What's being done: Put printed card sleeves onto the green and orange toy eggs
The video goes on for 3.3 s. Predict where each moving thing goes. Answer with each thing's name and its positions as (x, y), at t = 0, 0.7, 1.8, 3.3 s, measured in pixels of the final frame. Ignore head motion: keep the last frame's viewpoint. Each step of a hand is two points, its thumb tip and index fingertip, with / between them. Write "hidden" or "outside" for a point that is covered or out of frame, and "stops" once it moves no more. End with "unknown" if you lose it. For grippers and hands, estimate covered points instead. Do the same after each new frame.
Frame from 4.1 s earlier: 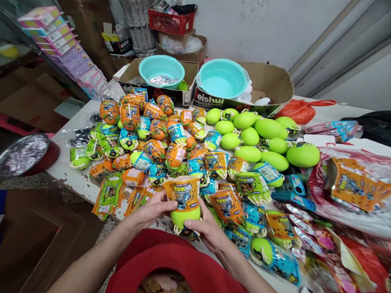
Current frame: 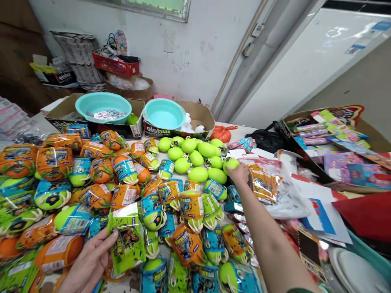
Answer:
green toy egg: (232, 166) (217, 206) outside outside
green printed sleeve: (126, 238) (125, 239) (103, 273) (116, 275)
left hand: (123, 234)/(124, 218) (119, 233)/(126, 223) (106, 263)/(112, 260) outside/(122, 277)
right hand: (227, 167)/(240, 164) (220, 221)/(215, 190) outside/(137, 265) outside/(130, 261)

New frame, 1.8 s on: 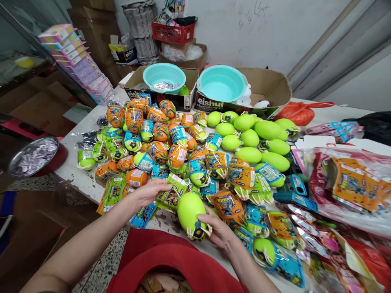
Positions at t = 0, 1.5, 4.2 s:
green toy egg: (192, 215) (183, 214) (276, 232)
green printed sleeve: (172, 192) (180, 198) (281, 226)
blue printed sleeve: (144, 214) (144, 214) (135, 206)
left hand: (175, 186)/(176, 188) (177, 210)/(181, 201) (130, 199)/(133, 202)
right hand: (199, 218)/(191, 199) (185, 221)/(186, 194) (262, 224)/(294, 217)

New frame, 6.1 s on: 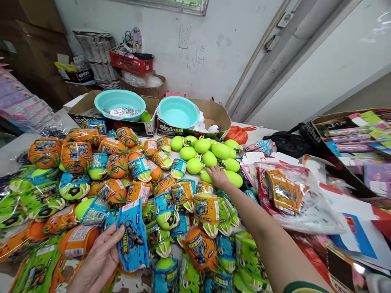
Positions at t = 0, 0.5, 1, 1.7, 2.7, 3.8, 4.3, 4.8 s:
green toy egg: (209, 175) (229, 209) (167, 275) outside outside (222, 177) (205, 178) (208, 179)
blue printed sleeve: (132, 236) (161, 235) (148, 256) (141, 261) outside (220, 173) (203, 177) (207, 178)
orange printed sleeve: hidden hidden hidden hidden outside (88, 285) (82, 288) (71, 284)
left hand: (129, 230)/(127, 218) (152, 231)/(150, 223) (141, 256)/(149, 245) (122, 284)/(136, 255) outside (74, 282)/(70, 292) (70, 284)/(71, 286) (64, 287)/(68, 292)
right hand: (213, 182)/(205, 169) (219, 225)/(224, 199) (183, 275)/(172, 249) outside/(150, 258) outside/(146, 292) (215, 178)/(224, 179) (203, 179)/(213, 172) (199, 224)/(205, 207)

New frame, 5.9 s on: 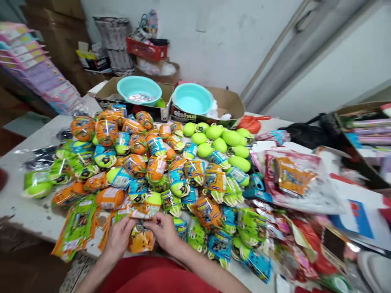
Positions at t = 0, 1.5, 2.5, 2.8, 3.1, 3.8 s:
green toy egg: (239, 164) (255, 153) (169, 225) (163, 233) (162, 229) (163, 242)
orange printed sleeve: (140, 230) (163, 188) (155, 207) (155, 216) (157, 212) (163, 226)
left hand: (139, 216)/(137, 225) (158, 179)/(155, 175) (159, 198)/(162, 200) (161, 206)/(163, 211) (152, 194)/(151, 180) (157, 248)/(166, 226)
right hand: (143, 222)/(145, 226) (254, 153)/(258, 148) (179, 218)/(168, 216) (169, 233)/(159, 214) (167, 231)/(159, 216) (171, 244)/(162, 233)

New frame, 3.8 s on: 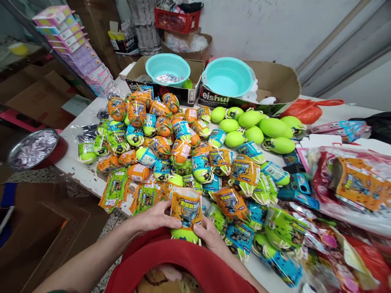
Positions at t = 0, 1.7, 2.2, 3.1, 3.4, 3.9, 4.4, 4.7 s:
green toy egg: (186, 221) (202, 134) (206, 136) stops
orange printed sleeve: (186, 208) (201, 131) (204, 133) stops
green toy egg: (275, 128) (275, 128) (275, 128) (276, 124) (274, 125) (241, 168) (202, 198) (192, 205)
green printed sleeve: (145, 199) (141, 201) (168, 196) (179, 169) (188, 169) (211, 171) (178, 186) (179, 188)
left hand: (181, 226)/(189, 208) (139, 196)/(137, 199) (163, 190)/(163, 197) (171, 167)/(166, 162) unknown
right hand: (194, 226)/(185, 213) (198, 136)/(211, 127) (171, 194)/(173, 202) (276, 129)/(294, 115) (267, 127)/(282, 116) (239, 181)/(238, 159) (213, 198)/(204, 185) (206, 206)/(194, 190)

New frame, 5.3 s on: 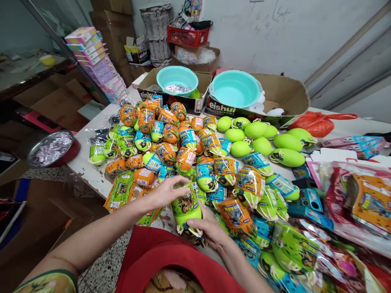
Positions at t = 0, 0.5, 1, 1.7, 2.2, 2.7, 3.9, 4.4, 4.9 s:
green toy egg: (188, 213) (185, 226) (181, 230) (224, 135) (199, 126) stops
green printed sleeve: (185, 200) (186, 209) (183, 219) (225, 127) (197, 122) stops
orange printed sleeve: hidden (149, 199) (149, 199) (149, 199) (144, 198) (147, 202) (192, 166) (189, 169) (186, 172)
left hand: (188, 189)/(188, 183) (182, 223)/(191, 208) (174, 233)/(184, 219) (154, 193)/(156, 196) (145, 196)/(141, 196) (144, 198)/(145, 204) (185, 167)/(183, 163) unknown
right hand: (190, 221)/(186, 195) (196, 222)/(188, 205) (183, 236)/(183, 217) (222, 132)/(225, 133) (196, 121)/(206, 123) (167, 200)/(170, 192) (258, 144)/(259, 140) (252, 120)/(264, 120) (261, 119)/(264, 120)

